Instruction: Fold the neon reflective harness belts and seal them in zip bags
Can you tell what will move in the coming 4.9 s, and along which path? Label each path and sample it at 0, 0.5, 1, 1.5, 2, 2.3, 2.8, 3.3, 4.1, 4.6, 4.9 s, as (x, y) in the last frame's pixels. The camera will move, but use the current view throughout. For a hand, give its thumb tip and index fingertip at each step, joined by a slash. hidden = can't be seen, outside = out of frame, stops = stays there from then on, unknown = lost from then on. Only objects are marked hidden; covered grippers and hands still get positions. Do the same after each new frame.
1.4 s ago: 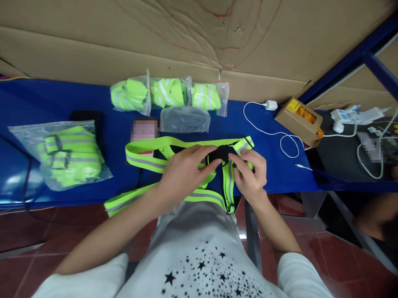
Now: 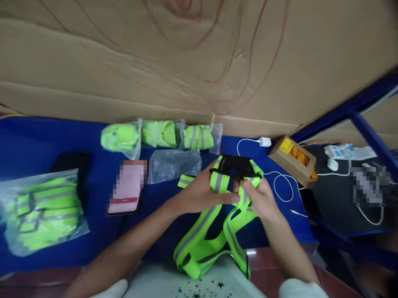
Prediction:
neon reflective harness belt: (221, 207) (198, 205) (182, 209) (185, 204) (186, 198) (183, 200) (180, 192) (185, 195) (189, 207) (187, 203) (187, 203)
left hand: (240, 195)/(237, 177) (210, 199)/(214, 189) (192, 229)/(200, 210) (200, 201)/(205, 197) (198, 206)/(202, 200) (196, 203)/(203, 198) (184, 215)/(196, 207) (195, 203)/(202, 212) (196, 219)/(197, 227) (193, 221)/(197, 220) (186, 227)/(203, 222)
right hand: (243, 181)/(235, 187) (214, 197)/(208, 183) unknown

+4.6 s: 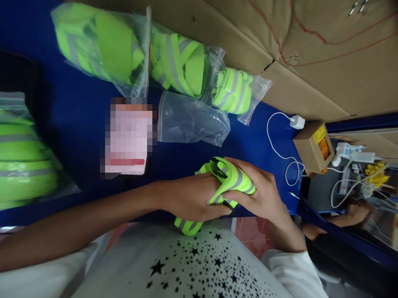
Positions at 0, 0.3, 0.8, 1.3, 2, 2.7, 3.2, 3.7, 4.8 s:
neon reflective harness belt: (223, 187) (228, 190) (222, 191) (227, 191) (225, 188) (230, 179) (227, 184) (222, 184) (250, 183)
left hand: (231, 209)/(232, 207) (241, 229)/(246, 214) (238, 201)/(247, 201) (235, 202)/(238, 201) (239, 206)/(243, 194) (232, 211)/(231, 201) (229, 214)/(229, 205) (227, 204)/(223, 200) (233, 175)/(231, 170)
right hand: (220, 196)/(223, 158) (240, 176)/(244, 157) (235, 161)/(233, 151) (237, 162)/(230, 153) (229, 174)/(232, 156) (244, 156)/(238, 156) (231, 181)/(233, 152) (214, 193)/(224, 155) (245, 174)/(234, 165)

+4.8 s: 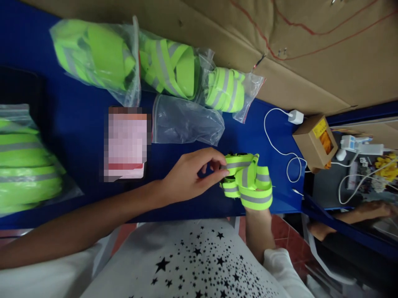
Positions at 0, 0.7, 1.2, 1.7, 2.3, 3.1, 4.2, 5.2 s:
neon reflective harness belt: (246, 180) (233, 177) (241, 176) (224, 172) (236, 163) (235, 188) hidden (188, 189)
clear zip bag: (187, 122) (187, 122) (187, 122) (187, 122) (187, 122) (187, 122) (199, 135) (214, 143)
left hand: (227, 172)/(226, 168) (229, 186)/(229, 170) (231, 179)/(233, 179) (223, 167)/(223, 168) (229, 175)/(233, 146) (233, 215)/(237, 170) unknown
right hand: (242, 172)/(231, 164) (235, 174)/(228, 169) (244, 181)/(241, 160) unknown

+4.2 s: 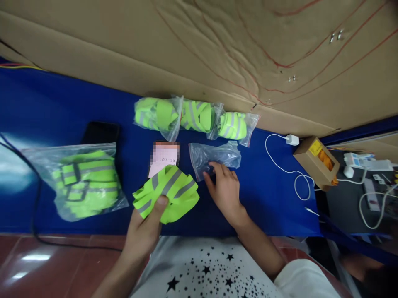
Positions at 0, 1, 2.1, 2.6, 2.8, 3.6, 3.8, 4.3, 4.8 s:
neon reflective harness belt: hidden (208, 198) (216, 197) (216, 178) (221, 174) (228, 182) (230, 188) (227, 197) (224, 192)
clear zip bag: (214, 157) (226, 162) (235, 161) (240, 161) (247, 162) (255, 169) (251, 162) (241, 165) (241, 165)
right hand: (205, 174)/(209, 165) (234, 186)/(228, 187) (240, 183)/(235, 176) (234, 191)/(231, 183) (239, 189)/(237, 182) (247, 190)/(246, 187) (251, 187)/(249, 183) (243, 194)/(233, 192) (246, 198)/(239, 195)

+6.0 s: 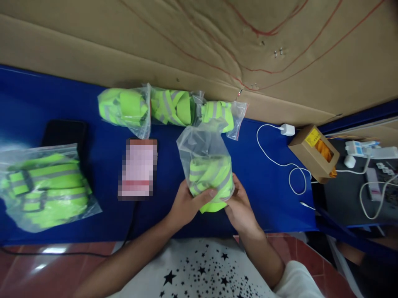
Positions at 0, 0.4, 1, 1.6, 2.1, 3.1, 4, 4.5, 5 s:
neon reflective harness belt: (211, 182) (213, 177) (198, 175) (205, 179) (209, 175) (210, 185) (216, 227) (215, 214) (207, 193)
clear zip bag: (206, 164) (205, 164) (194, 164) (203, 171) (208, 174) (212, 183) (216, 222) (216, 213) (208, 190)
left hand: (215, 190)/(215, 176) (214, 192)/(215, 180) (198, 179)/(201, 169) (206, 180)/(209, 174) (215, 186)/(216, 175) (215, 218)/(217, 158) (211, 205)/(228, 175) (209, 195)/(199, 200) (210, 181)/(217, 170)
right hand: (216, 193)/(222, 178) (222, 190)/(230, 179) (204, 207)/(220, 177) (203, 207)/(220, 172) (211, 197)/(225, 174) (232, 191)/(239, 167) (220, 228)/(214, 216) (218, 195)/(217, 193) (228, 183)/(224, 184)

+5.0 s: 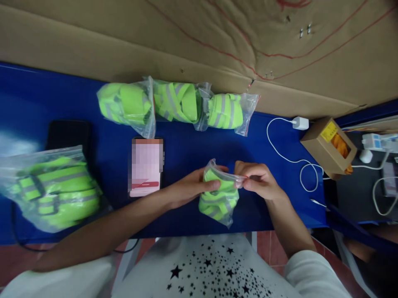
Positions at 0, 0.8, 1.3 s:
neon reflective harness belt: (219, 195) (214, 199) (207, 194)
clear zip bag: (220, 192) (214, 195) (209, 189)
left hand: (222, 184)/(227, 170) (224, 181)/(224, 184) (216, 173)/(206, 184)
right hand: (242, 186)/(237, 186) (240, 195)/(226, 189) (236, 182)/(237, 182)

